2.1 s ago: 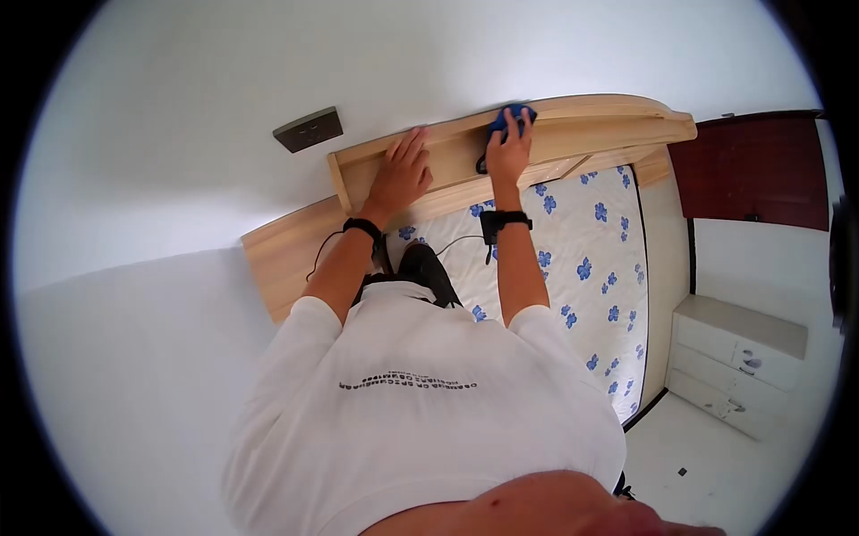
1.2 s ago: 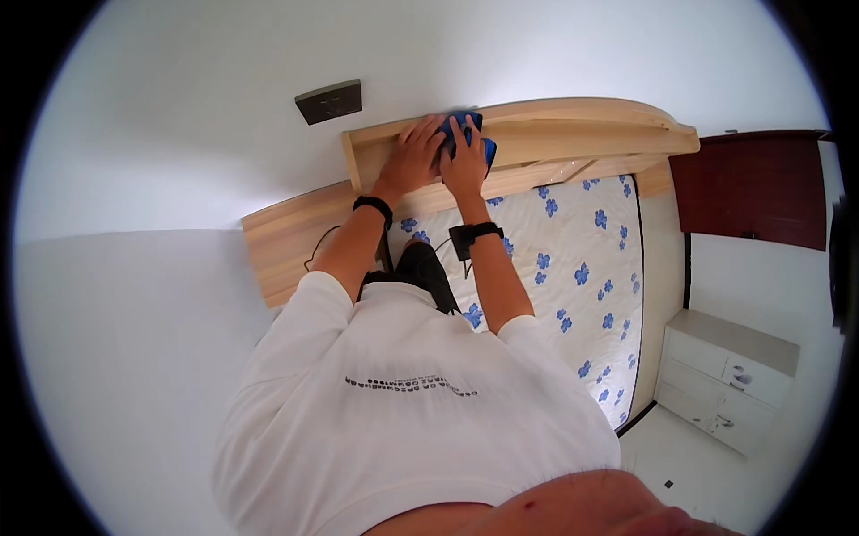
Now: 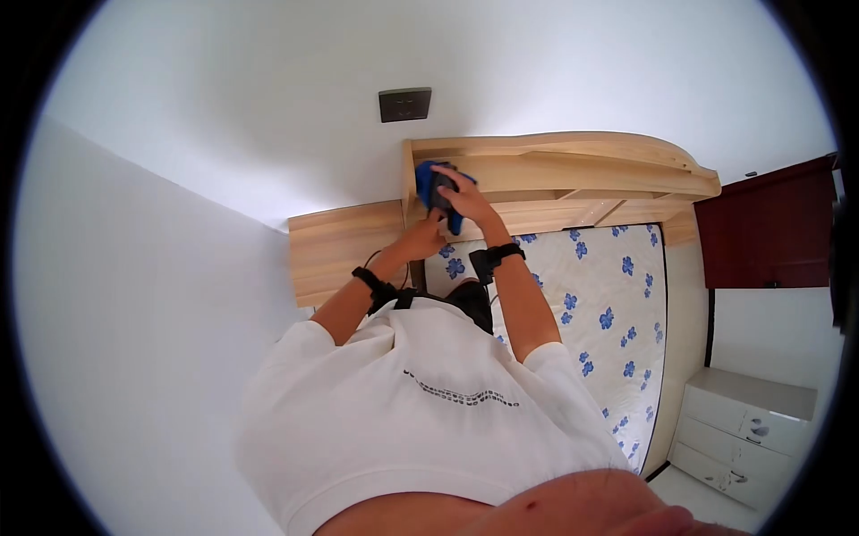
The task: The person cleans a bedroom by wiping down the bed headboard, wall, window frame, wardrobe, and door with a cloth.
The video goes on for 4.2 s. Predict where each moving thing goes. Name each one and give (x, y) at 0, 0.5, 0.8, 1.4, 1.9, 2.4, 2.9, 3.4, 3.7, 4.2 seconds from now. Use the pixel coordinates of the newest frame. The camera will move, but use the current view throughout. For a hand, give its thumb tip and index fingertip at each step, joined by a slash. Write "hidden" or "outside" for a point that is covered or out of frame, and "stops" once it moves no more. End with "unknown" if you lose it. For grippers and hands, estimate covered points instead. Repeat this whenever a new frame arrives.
blue and gray cleaning cloth: (438, 190) (416, 196) (398, 169) (401, 164) (393, 157) (418, 156) (412, 158) (417, 162) stops
left hand: (443, 236)/(443, 214) (411, 195)/(397, 187) (384, 157)/(379, 148) (413, 181)/(395, 160) (419, 185)/(414, 152) (423, 183)/(428, 144) (423, 185)/(408, 153) (432, 192)/(404, 151) (432, 201)/(399, 162) (426, 188)/(400, 162)
right hand: (444, 183)/(436, 161) (420, 194)/(413, 171) (402, 177)/(401, 152) (424, 182)/(418, 162) (420, 187)/(416, 164) (426, 187)/(436, 172) (430, 197)/(435, 179) (426, 201)/(440, 174) (426, 215)/(443, 188) (437, 188)/(441, 159)

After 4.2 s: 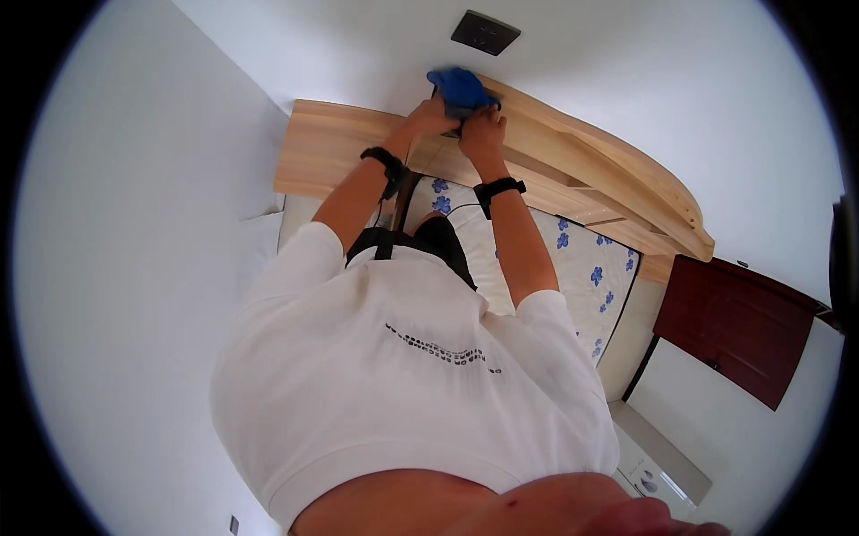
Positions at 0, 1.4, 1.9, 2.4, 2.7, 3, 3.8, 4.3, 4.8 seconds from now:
blue and gray cleaning cloth: (460, 92) (477, 140) (543, 156) (527, 187) (478, 243) (479, 273) (384, 404) (279, 443) (217, 454)
left hand: (460, 120)/(443, 84) (476, 152)/(479, 133) (533, 166)/(548, 157) (518, 188)/(533, 178) (456, 244)/(457, 241) (466, 272)/(466, 264) (375, 409)/(380, 399) (292, 426)/(285, 434) (243, 451)/(232, 466)
right hand: (470, 125)/(487, 100) (477, 192)/(486, 188) (532, 181)/(543, 173) (522, 201)/(526, 192) (493, 243)/(494, 232) (500, 278)/(500, 263) (392, 415)/(383, 394) (261, 457)/(272, 442) (213, 453)/(203, 445)

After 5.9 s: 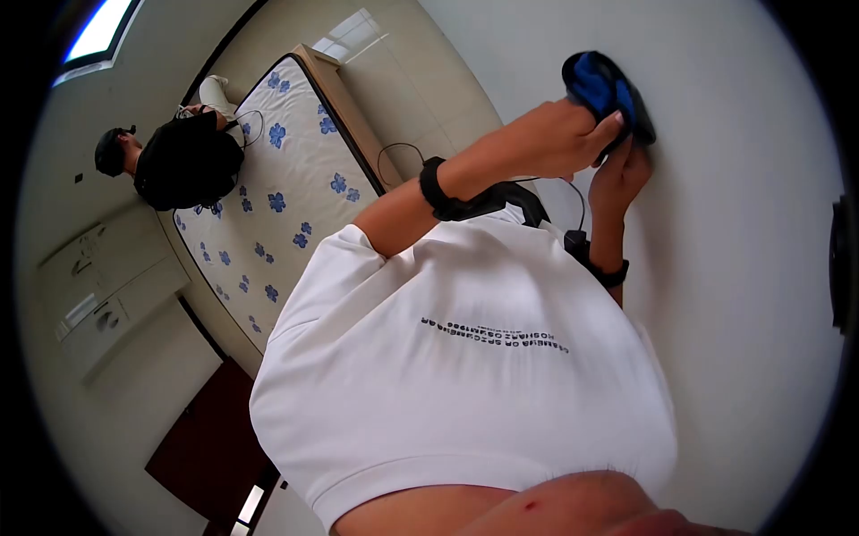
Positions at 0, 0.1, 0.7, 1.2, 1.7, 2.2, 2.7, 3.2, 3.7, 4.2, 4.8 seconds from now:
blue and gray cleaning cloth: (608, 98) (590, 97) (650, 4) outside outside hidden hidden hidden hidden hidden hidden
left hand: (611, 124)/(592, 144) (592, 103)/(582, 125) (641, 40)/(553, 33) outside/(571, 11) outside unknown
right hand: (622, 134)/(602, 142) (602, 123)/(586, 136) (651, 68)/(667, 58) outside/(655, 1) outside unknown

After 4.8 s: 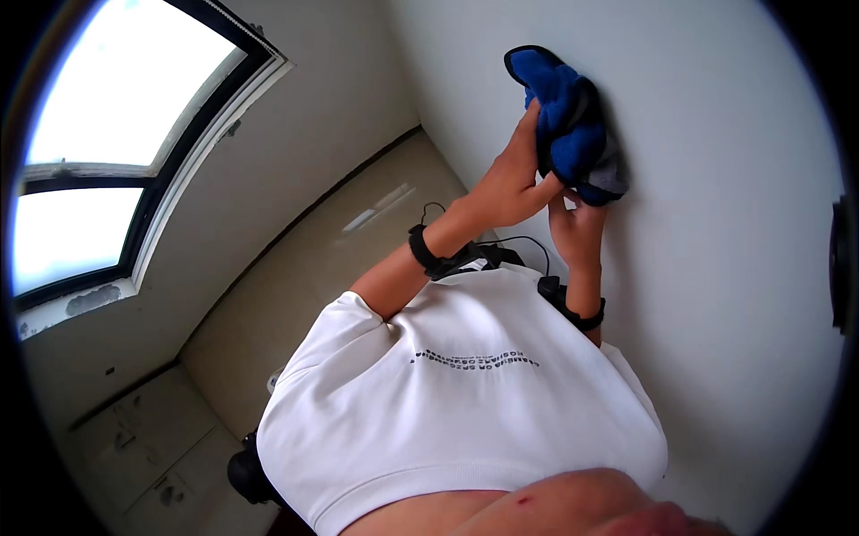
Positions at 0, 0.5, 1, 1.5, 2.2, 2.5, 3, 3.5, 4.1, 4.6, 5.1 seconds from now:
blue and gray cleaning cloth: (570, 126) (484, 83) (485, 49) (359, 44) (274, 30) (254, 11) (245, 69) (232, 107) (228, 148) (217, 152) (209, 146)
left hand: (560, 171)/(535, 93) (478, 107)/(459, 69) (461, 72)/(444, 65) (345, 60)/(337, 61) (273, 42)/(258, 41) (243, 45)/(236, 46) (244, 105)/(236, 117) (178, 197)/(174, 194) (182, 209)/(169, 190) (48, 270)/(39, 266) (49, 234)/(43, 233)
right hand: (549, 176)/(560, 149) (469, 122)/(482, 103) (495, 54)/(492, 73) (367, 42)/(386, 42) (277, 32)/(297, 29) (253, 7)/outside (224, 72)/(230, 43) (224, 102)/(222, 77) (204, 134)/(219, 118) (209, 153)/(209, 128) (211, 145)/(206, 122)

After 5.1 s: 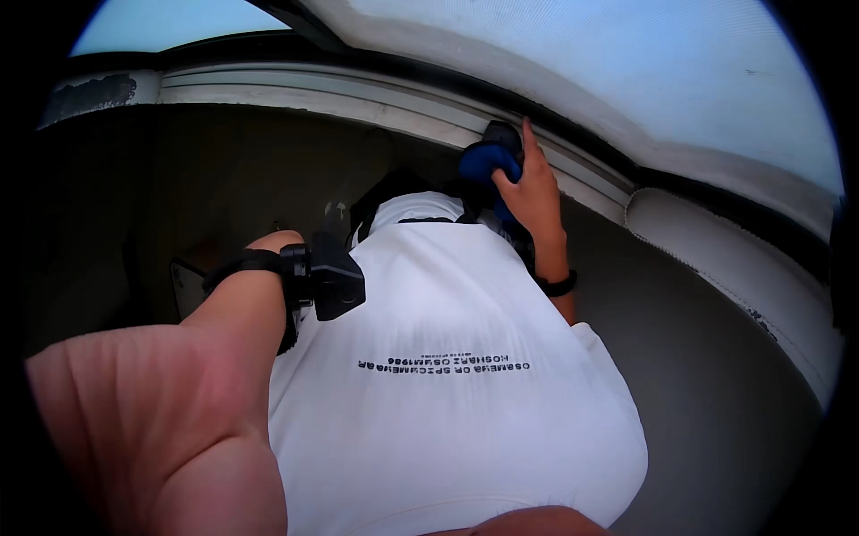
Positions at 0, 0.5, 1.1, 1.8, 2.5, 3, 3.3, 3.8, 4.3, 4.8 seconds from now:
blue and gray cleaning cloth: (494, 161) (487, 157) (505, 147) (412, 159) (216, 103) (250, 107) (195, 105) (113, 154) (110, 141) (51, 140)
right hand: (499, 170)/(526, 120) (499, 151)/(518, 125) (513, 150)/(537, 132) (431, 154)/(454, 141) (206, 105)/(220, 84) (242, 94)/(260, 76) (190, 106)/(195, 81) (113, 165)/(99, 141) (96, 166)/(103, 153) unknown

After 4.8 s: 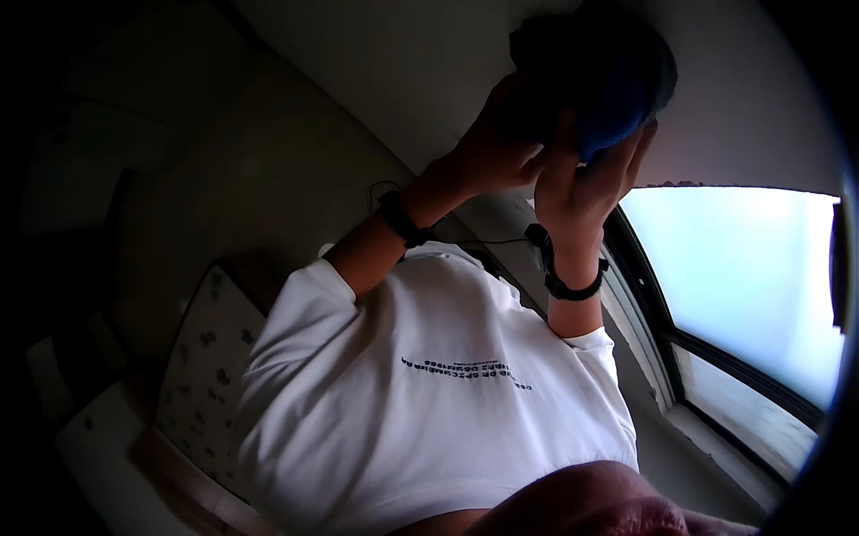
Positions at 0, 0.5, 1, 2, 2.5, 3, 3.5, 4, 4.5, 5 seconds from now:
blue and gray cleaning cloth: (595, 80) (486, 87) (481, 59) outside (311, 7) outside (334, 18) (311, 18) (288, 23) (318, 4)
left hand: (567, 150)/(563, 82) (460, 123)/(476, 93) (427, 98)/(432, 86) outside (311, 21)/(311, 7) outside (322, 27)/(333, 18) (293, 19)/(314, 8) (284, 14)/(295, 18) (309, 9)/outside
right hand: (550, 125)/(601, 83) (471, 130)/(491, 99) (490, 77)/(510, 52) outside outside/(304, 8) outside (342, 13)/(336, 24) (307, 42)/(315, 47) (309, 30)/(307, 40) (328, 18)/(333, 14)

